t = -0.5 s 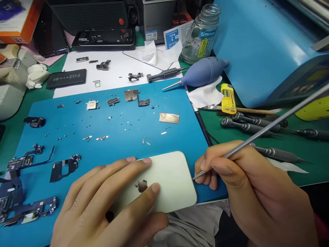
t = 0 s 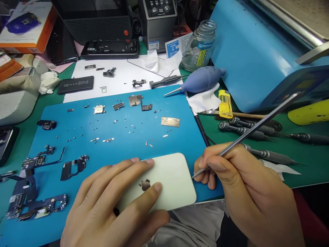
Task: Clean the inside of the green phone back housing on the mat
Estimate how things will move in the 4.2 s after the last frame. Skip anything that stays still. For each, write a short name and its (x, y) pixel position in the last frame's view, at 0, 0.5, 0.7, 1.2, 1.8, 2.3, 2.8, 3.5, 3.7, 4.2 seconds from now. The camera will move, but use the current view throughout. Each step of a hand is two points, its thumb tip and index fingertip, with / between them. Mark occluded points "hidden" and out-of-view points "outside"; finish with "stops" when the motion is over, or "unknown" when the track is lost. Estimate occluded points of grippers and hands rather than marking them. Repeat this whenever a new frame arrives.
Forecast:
pale green phone back housing: (149, 185) (149, 185) (149, 184) (150, 183) (139, 194) (138, 199) stops
metal tweezers: (247, 134) (247, 132) (238, 131) (231, 128) (235, 133) (188, 124) (182, 124) (201, 132) (196, 132) (200, 133)
left hand: (154, 202)/(157, 186) (143, 195)/(154, 186) (145, 194)/(154, 184) (152, 197)/(158, 183) (136, 231)/(156, 198) (139, 220)/(152, 208) (142, 220)/(152, 209) (136, 236)/(150, 217) (138, 233)/(152, 211) (138, 231)/(151, 212)
right hand: (208, 151)/(203, 170) (208, 148)/(201, 165) (206, 146)/(199, 166) (206, 140)/(198, 160) (212, 140)/(197, 159) (167, 142)/(162, 161) (162, 141)/(161, 159) (177, 147)/(177, 165) (178, 148)/(177, 164) (173, 150)/(174, 165)

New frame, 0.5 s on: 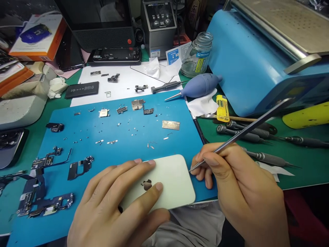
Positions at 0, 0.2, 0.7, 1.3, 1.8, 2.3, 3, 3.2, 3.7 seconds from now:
pale green phone back housing: (150, 185) (151, 184) (151, 184) (141, 194) (139, 198) stops
metal tweezers: (240, 134) (231, 134) (226, 132) (228, 136) (187, 128) (181, 128) (198, 134) (194, 135) (197, 136)
left hand: (144, 195)/(155, 186) (147, 194)/(155, 184) (153, 197)/(158, 183) (138, 229)/(157, 197) (140, 218)/(154, 206) (144, 217)/(153, 208) (139, 233)/(152, 215) (140, 230)/(153, 209) (140, 228)/(152, 210)
right hand: (205, 149)/(199, 165) (203, 148)/(198, 166) (203, 142)/(196, 161) (208, 142)/(195, 160) (167, 143)/(163, 161) (163, 143)/(162, 160) (177, 149)/(177, 165) (178, 149)/(177, 165) (173, 151)/(173, 166)

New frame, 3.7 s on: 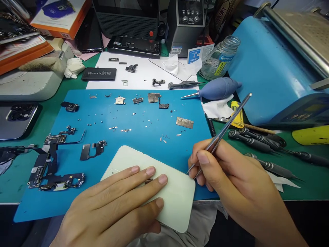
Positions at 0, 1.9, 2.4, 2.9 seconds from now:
metal tweezers: (220, 136) (245, 147) (257, 156) (266, 162)
right hand: (193, 148)/(189, 162) (212, 158)/(206, 172) (216, 163)/(208, 176) (214, 171)/(211, 181)

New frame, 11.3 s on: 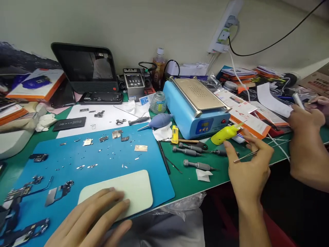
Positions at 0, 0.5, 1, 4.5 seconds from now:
metal tweezers: (249, 154) (231, 169) (206, 189) (203, 174)
yellow squeeze bottle: (225, 134) (209, 154) (183, 186) (213, 137)

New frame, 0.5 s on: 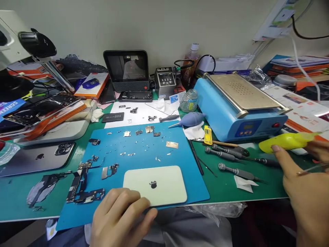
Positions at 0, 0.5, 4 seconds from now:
metal tweezers: (294, 187) (258, 203) (253, 186)
yellow squeeze bottle: (257, 165) (225, 194) (269, 145)
left hand: (141, 198)/(146, 203) (149, 197)/(151, 197) (155, 205)/(159, 186)

